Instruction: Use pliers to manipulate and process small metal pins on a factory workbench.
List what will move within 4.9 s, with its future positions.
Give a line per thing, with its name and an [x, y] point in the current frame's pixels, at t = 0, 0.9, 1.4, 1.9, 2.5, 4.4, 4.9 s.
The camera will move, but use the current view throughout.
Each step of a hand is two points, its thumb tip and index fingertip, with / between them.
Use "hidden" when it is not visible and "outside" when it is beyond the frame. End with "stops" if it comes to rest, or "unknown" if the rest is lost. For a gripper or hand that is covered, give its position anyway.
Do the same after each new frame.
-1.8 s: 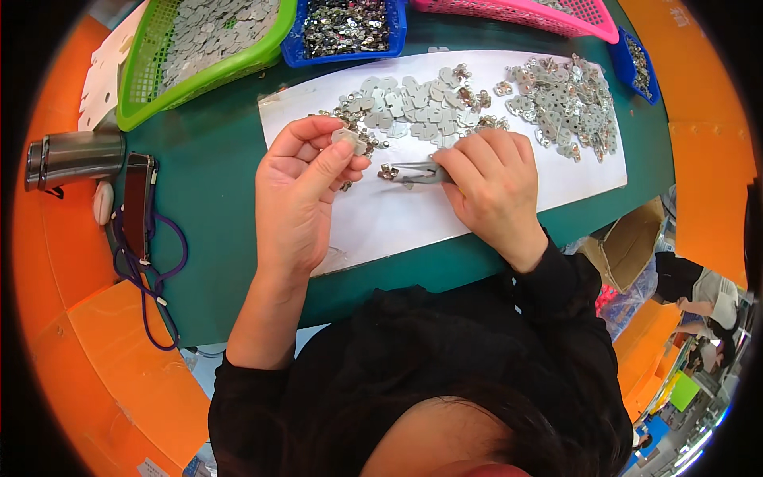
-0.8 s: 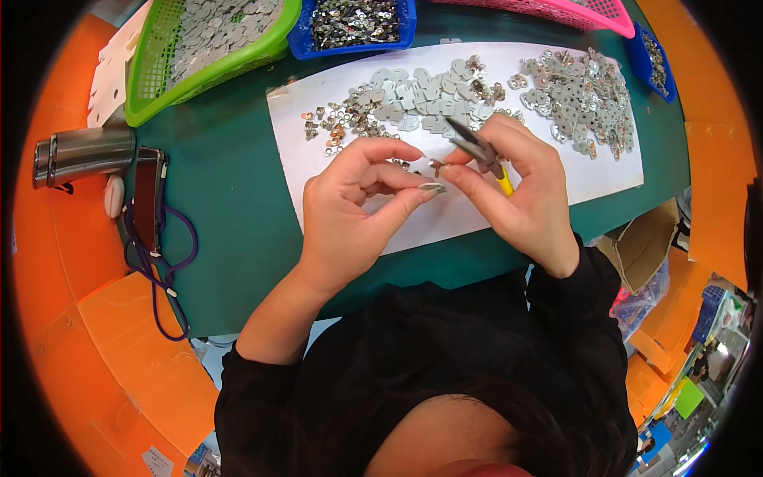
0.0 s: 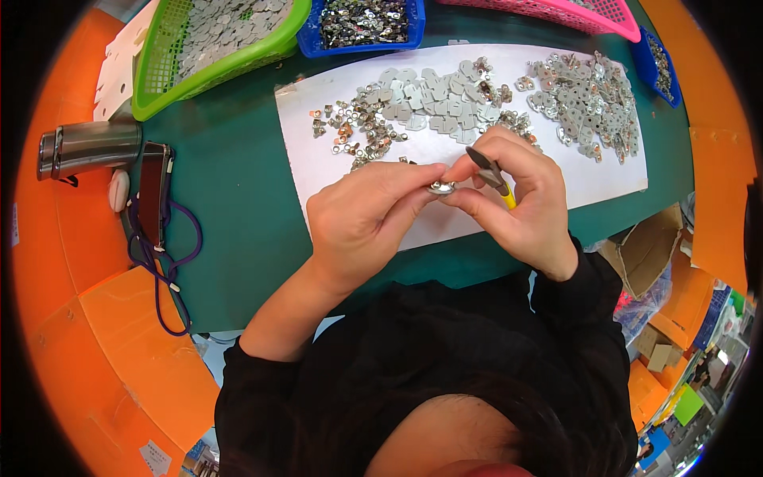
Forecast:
yellow-handled needle-nose pliers: [492, 175] [469, 187] [441, 200] [466, 223] [462, 211] [464, 174] [443, 163]
flat grey plate: [441, 190] [433, 189] [398, 182] [416, 211] [417, 200] hidden hidden
small shiny metal clip: [444, 185] [437, 179] [411, 186] [422, 212] [423, 200] hidden hidden
left hand: [422, 190]/[431, 163] [413, 184]/[420, 171] [382, 171]/[392, 184] [412, 203]/[404, 207] [406, 191]/[403, 197] [292, 120]/[315, 129] [300, 116]/[327, 131]
right hand: [454, 196]/[459, 178] [450, 208]/[468, 179] [445, 214]/[454, 210] [471, 212]/[497, 270] [476, 221]/[497, 225] [455, 184]/[457, 164] [439, 171]/[445, 151]

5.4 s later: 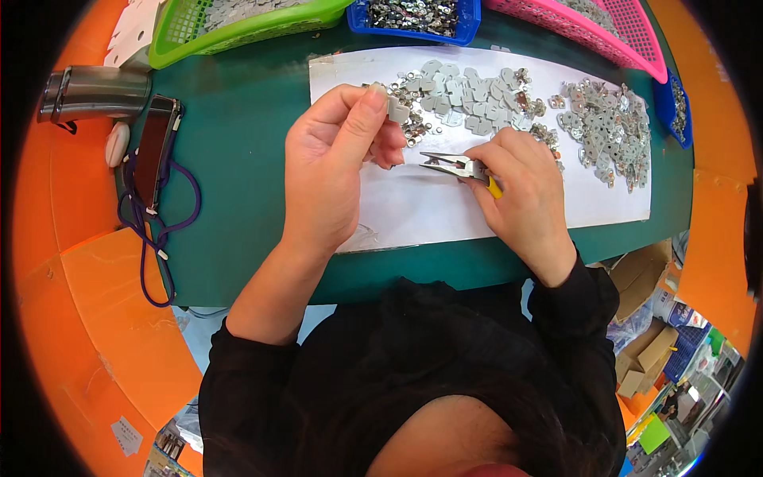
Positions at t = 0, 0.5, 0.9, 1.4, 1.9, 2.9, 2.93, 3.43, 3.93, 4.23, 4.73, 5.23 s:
yellow-handled needle-nose pliers: [470, 168] [534, 168] [519, 168] [501, 230] [506, 256] [523, 192] [525, 197] [537, 215] [533, 193] [508, 237] [523, 212] [517, 207]
flat grey plate: [395, 110] [399, 113] [408, 116] [414, 123] [420, 123] [474, 181] [473, 182] [485, 190] [472, 184] [462, 186] [463, 220] [451, 189]
small shiny metal clip: hidden hidden hidden hidden hidden hidden hidden hidden [489, 189] [473, 183] [477, 215] [467, 190]
left hand: [370, 92]/[393, 112] [377, 94]/[395, 116] [386, 97]/[400, 119] [394, 104]/[406, 127] [398, 107]/[415, 130] [460, 161]/[487, 178] [455, 155]/[484, 176] [460, 175]/[481, 194] [457, 183]/[462, 167] [459, 194]/[469, 174] [463, 214]/[466, 194] [445, 184]/[455, 180]
right hand: [475, 178]/[474, 160] [526, 174]/[523, 152] [521, 178]/[510, 150] [516, 231]/[499, 199] [508, 238]/[504, 228] [519, 174]/[522, 172] [517, 174]/[522, 174] [488, 181]/[504, 184] [482, 198]/[488, 176] [483, 204]/[489, 177] [541, 208]/[533, 162] [515, 222]/[513, 196]

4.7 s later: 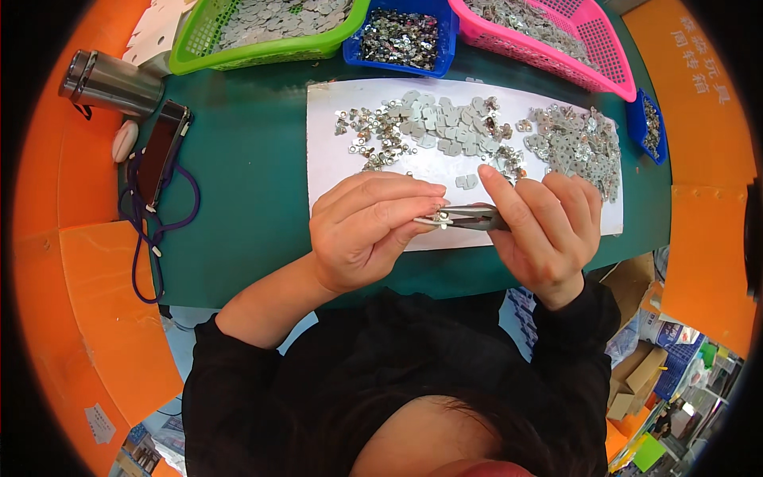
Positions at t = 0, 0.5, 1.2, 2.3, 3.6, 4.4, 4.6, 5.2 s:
yellow-handled needle-nose pliers: [486, 218] [483, 217] [472, 228] [490, 209] [482, 211] [481, 209] [481, 218] [471, 205]
flat grey plate: [430, 222] [421, 197] [425, 206] [432, 202] [427, 200] [424, 198] [418, 189] [414, 185]
small shiny metal clip: [444, 219] [435, 198] [436, 207] [443, 207] [439, 205] [437, 205] [433, 197] [431, 193]
left hand: [430, 217]/[433, 199] [416, 193]/[425, 190] [417, 199]/[423, 199] [430, 204]/[427, 206] [426, 202]/[427, 205] [424, 202]/[427, 207] [419, 194]/[422, 198] [413, 187]/[417, 190]
right hand: [505, 217]/[492, 172] [482, 232]/[479, 208] [475, 219]/[479, 267] [499, 223]/[526, 210] [491, 223]/[512, 222] [489, 222]/[512, 219] [491, 227]/[509, 218] [475, 216]/[486, 215]

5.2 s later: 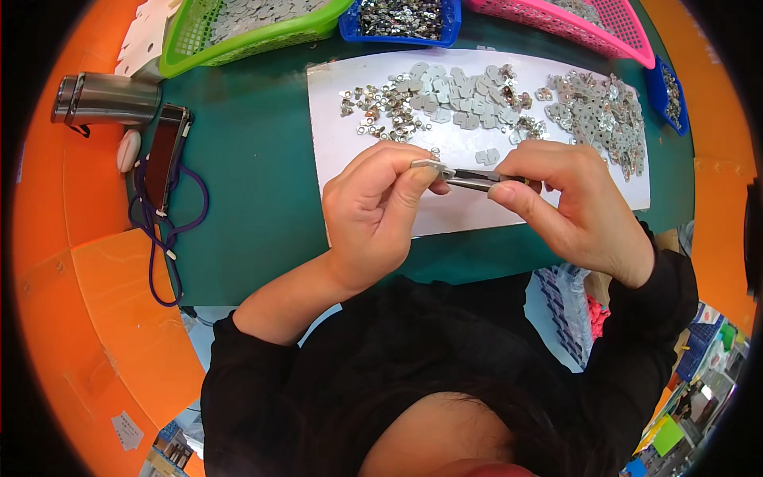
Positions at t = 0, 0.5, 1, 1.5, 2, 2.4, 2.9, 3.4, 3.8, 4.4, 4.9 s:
yellow-handled needle-nose pliers: [491, 182] [475, 178] [472, 176] [474, 168] [484, 182] [618, 159] [518, 85] [466, 114] [517, 102] [497, 145] [483, 232]
flat grey plate: [428, 165] [423, 161] [421, 158] [417, 150] [432, 165] hidden hidden hidden hidden hidden hidden
small shiny metal clip: [447, 172] [441, 165] [438, 162] [432, 153] [442, 167] hidden hidden hidden hidden hidden hidden
flat grey plate: hidden hidden hidden hidden hidden hidden hidden hidden hidden [442, 154] [456, 273]
left hand: [427, 167]/[432, 169] [421, 162]/[426, 164] [422, 160]/[427, 162] [416, 155]/[425, 158] [419, 160]/[435, 155] [407, 147]/[421, 133] [337, 98]/[359, 83] [374, 106]/[391, 97] [429, 147]/[450, 130] [435, 172]/[438, 131] [453, 277]/[464, 245]
right hand: [497, 195]/[509, 193] [485, 187]/[487, 201] [478, 183]/[482, 199] [473, 176]/[487, 171] [490, 191]/[501, 182] [613, 156]/[624, 165] [510, 95]/[524, 83] [468, 124]/[477, 108] [474, 126]/[473, 121] [464, 163]/[465, 152] [468, 267]/[450, 254]

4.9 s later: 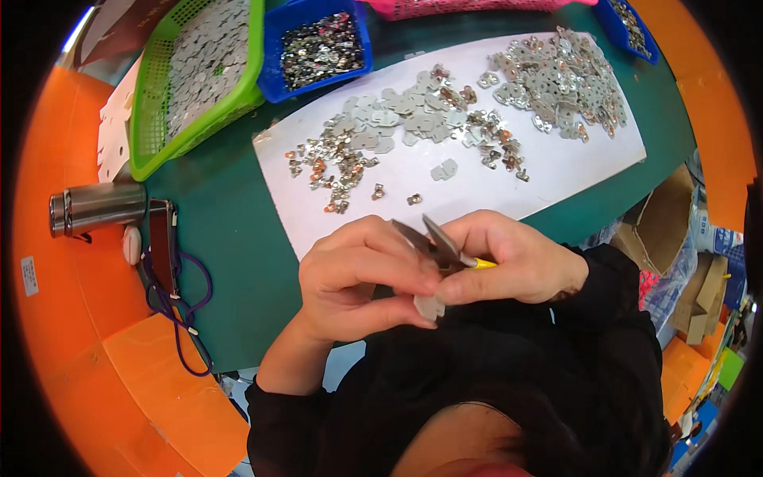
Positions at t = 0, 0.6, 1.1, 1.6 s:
yellow-handled needle-nose pliers: [449, 256] [506, 149] [492, 170] [529, 157]
flat grey plate: [429, 306] [383, 193] [405, 207] [393, 200]
left hand: [431, 309]/[426, 279] [370, 196]/[368, 178] [390, 207]/[397, 186] [378, 200]/[386, 176]
right hand: [438, 298]/[422, 287] [506, 158]/[511, 141] [466, 172]/[464, 163] [524, 152]/[508, 137]

